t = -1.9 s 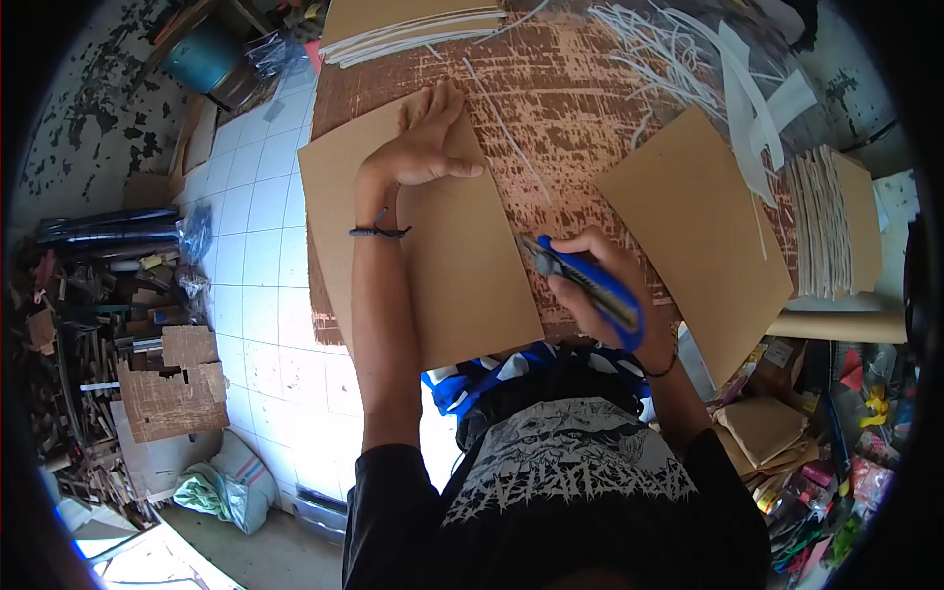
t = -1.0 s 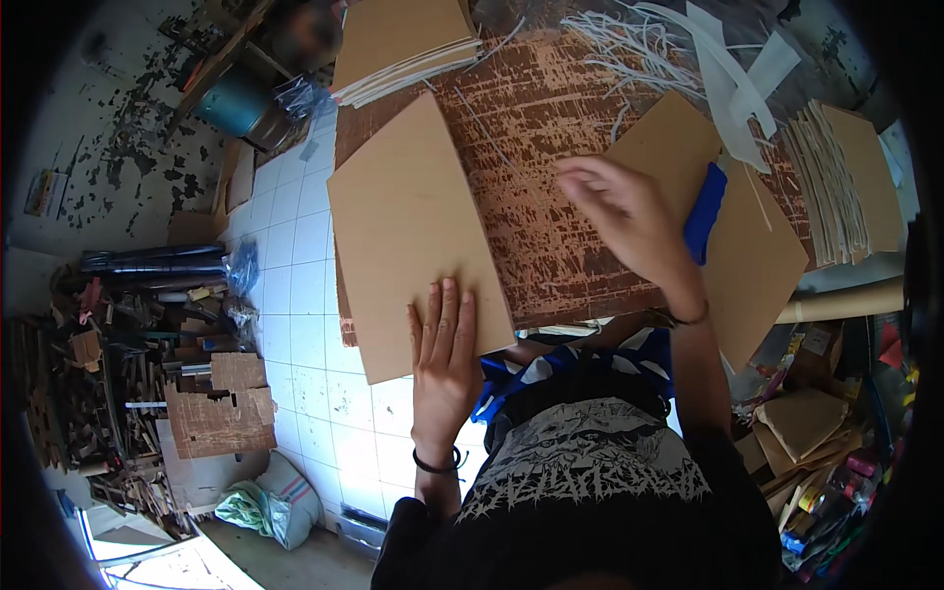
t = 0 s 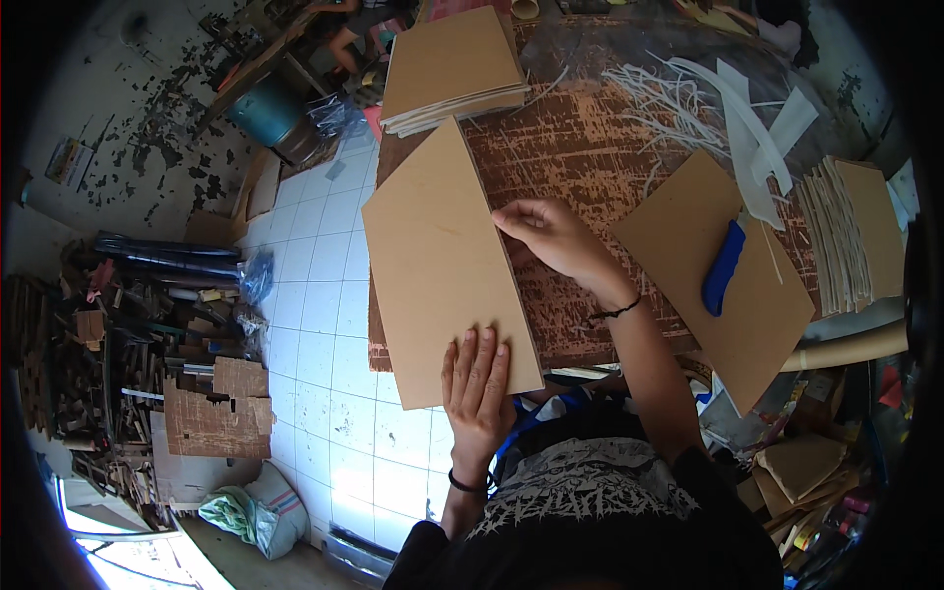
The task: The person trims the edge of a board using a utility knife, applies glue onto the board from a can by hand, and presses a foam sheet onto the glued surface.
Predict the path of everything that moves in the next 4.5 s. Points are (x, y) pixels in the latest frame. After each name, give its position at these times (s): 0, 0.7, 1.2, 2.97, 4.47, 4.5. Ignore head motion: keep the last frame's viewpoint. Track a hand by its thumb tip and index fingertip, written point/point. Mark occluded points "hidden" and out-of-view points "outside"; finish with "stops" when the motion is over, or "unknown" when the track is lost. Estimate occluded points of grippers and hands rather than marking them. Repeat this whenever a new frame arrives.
brown board: (447, 270) (427, 242) (435, 245) (470, 247) (466, 265) (473, 271)
left hand: (490, 374)/(505, 341) (369, 321)/(346, 308) (374, 331)/(372, 314) (393, 350)/(392, 335) (380, 207)/(375, 187) (390, 210)/(384, 184)
right hand: (490, 219)/(487, 230) (507, 229)/(497, 224) (503, 193)/(509, 134) (635, 194)/(638, 144) (555, 401)/(546, 378) (570, 402)/(560, 384)

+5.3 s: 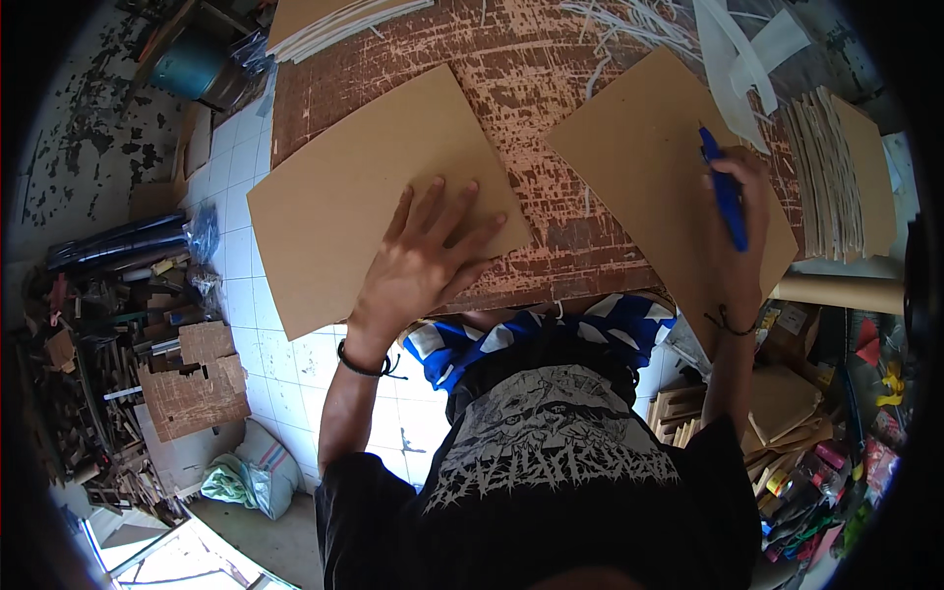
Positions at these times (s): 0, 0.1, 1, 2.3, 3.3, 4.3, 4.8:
blue utility knife: (724, 187) (747, 206) (674, 240) (551, 231) (580, 319) (589, 287) (570, 268)
left hand: (484, 266)/(499, 218) (477, 275)/(493, 235) (464, 239)/(459, 227) (487, 209)/(480, 150) (487, 204)/(479, 148) (510, 256)/(494, 183) (513, 272)/(499, 225)
right hand: (706, 183)/(714, 164) (727, 190)/(747, 182) (638, 217)/(676, 194) (511, 209)/(522, 165) (543, 296)/(556, 254) (550, 260)/(570, 215) (531, 243)/(545, 195)

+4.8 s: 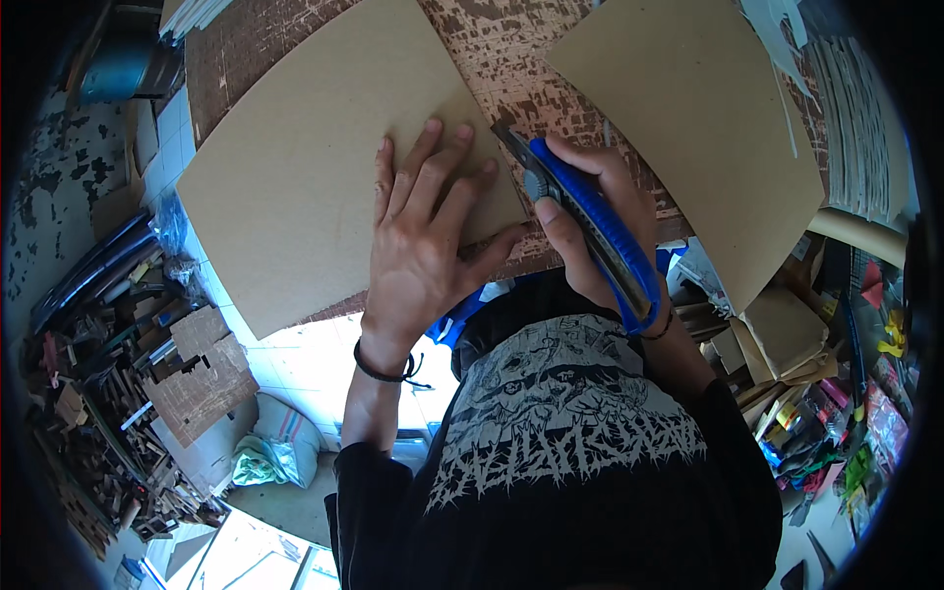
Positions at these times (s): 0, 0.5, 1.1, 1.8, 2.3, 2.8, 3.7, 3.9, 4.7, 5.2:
blue utility knife: (590, 227) (594, 265) (604, 318) (727, 243) (787, 195) stops
brown board: (347, 159) (347, 159) (347, 159) (338, 172) (307, 164) (314, 161) (295, 175) (249, 139) hidden hidden
left hand: (513, 229)/(490, 172) (510, 231)/(496, 185) (511, 227)/(497, 188) (503, 227)/(492, 194) (471, 236)/(462, 222) (490, 235)/(478, 222) (203, 331)/(206, 306) (168, 381)/(162, 337) (311, 255)/(314, 216) (354, 235)/(355, 210)
right hand: (539, 201)/(553, 135) (543, 244)/(556, 180) (570, 302)/(580, 244) (696, 197)/(728, 152) (652, 149)/(636, 96) (539, 79)/(527, 66) (523, 127)/(525, 78) (486, 102)/(499, 39) unknown

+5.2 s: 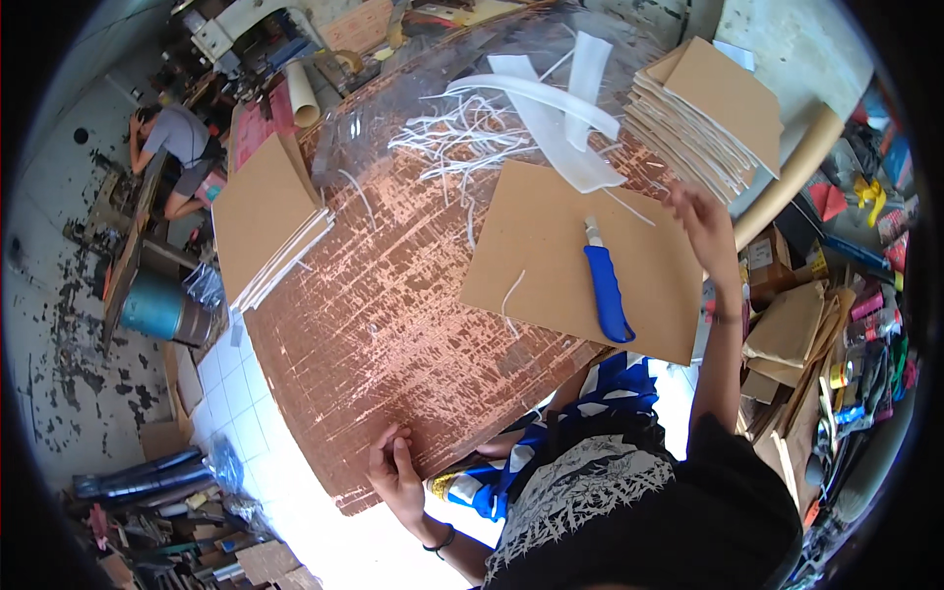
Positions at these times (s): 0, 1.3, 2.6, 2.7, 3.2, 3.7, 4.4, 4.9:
brown board with white foam backing: (263, 211) (239, 191) (368, 338) (366, 340) (351, 342) (358, 328) (387, 326) (385, 348)
left hand: (396, 439)/(394, 424) (245, 221)/(237, 217) (251, 422)/(263, 406) (253, 422)/(263, 408) (248, 433)/(256, 418) (252, 442)/(239, 427) (277, 426)/(271, 410) (268, 442)/(263, 424)
right hand: (674, 198)/(673, 189) (612, 281)/(616, 250) (479, 274)/(470, 258) (478, 276)/(474, 261) (502, 313)/(503, 307) (508, 257)/(504, 251) (505, 220)/(497, 214) (499, 213)/(482, 216)

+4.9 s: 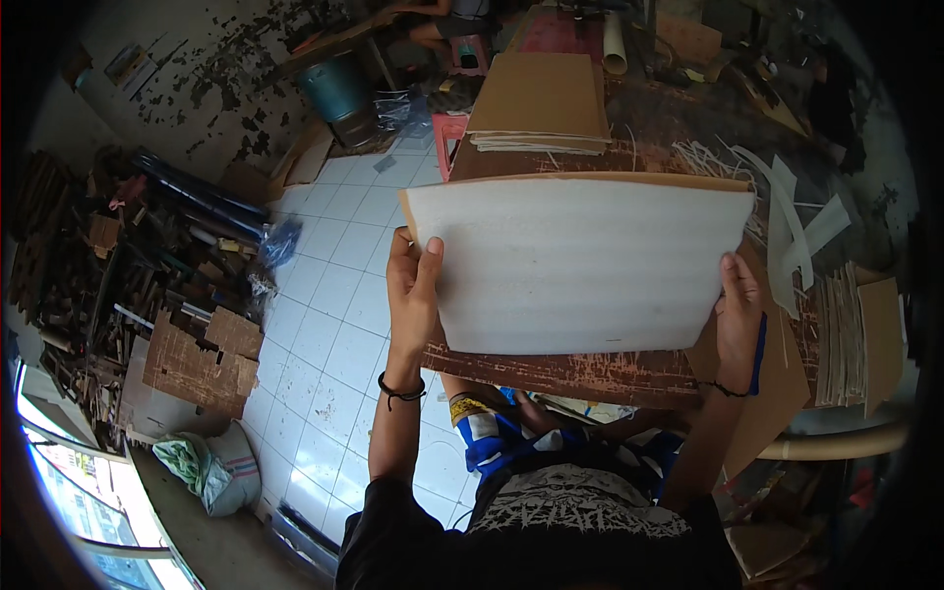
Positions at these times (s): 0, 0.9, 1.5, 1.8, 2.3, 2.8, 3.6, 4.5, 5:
brown board with white foam backing: (581, 265) (584, 286) (582, 293) (580, 287) (515, 245) (485, 270) (536, 298) (551, 286) (546, 294)
left hand: (435, 240)/(436, 226) (434, 224)/(436, 221) (450, 226)/(452, 222) (456, 224)/(452, 217) (473, 392)/(440, 325) (409, 294)/(392, 279) (517, 420)/(531, 373) (547, 414)/(535, 379) (550, 408)/(546, 377)
right hand: (733, 254)/(716, 247) (719, 224)/(706, 238) (730, 226)/(709, 234) (731, 221)/(708, 224) (747, 249)/(742, 227) (688, 313)/(677, 301) (610, 357)/(620, 333) (614, 373)/(604, 352) (621, 385)/(619, 364)

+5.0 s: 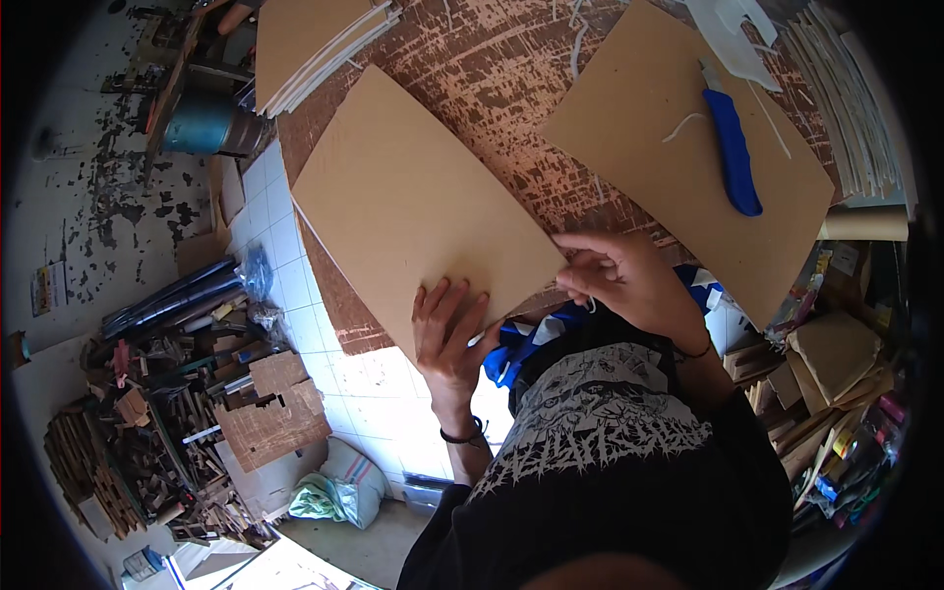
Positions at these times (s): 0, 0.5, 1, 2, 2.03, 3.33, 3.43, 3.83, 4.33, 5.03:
brown board with white foam backing: (420, 218) (418, 215) (407, 222) (411, 220) (415, 217) (413, 200) (409, 200) (385, 189) (366, 172) (370, 232)
left hand: (507, 326)/(480, 299) (519, 310)/(516, 283) (509, 315)/(498, 288) (331, 234)/(308, 220) (329, 226)/(307, 216) (324, 154)/(329, 164) (314, 152)/(324, 158) (253, 167)/(275, 155) (220, 212)/(236, 193) (309, 335)/(308, 313)
right hand: (563, 278)/(553, 247) (561, 261)/(555, 231) (568, 252)/(561, 223) (552, 227)/(545, 199) (552, 226)/(544, 198) (542, 245)/(534, 214) (544, 243)/(537, 212) (543, 237)/(542, 195) (572, 214)/(561, 176) (604, 195)/(586, 147)

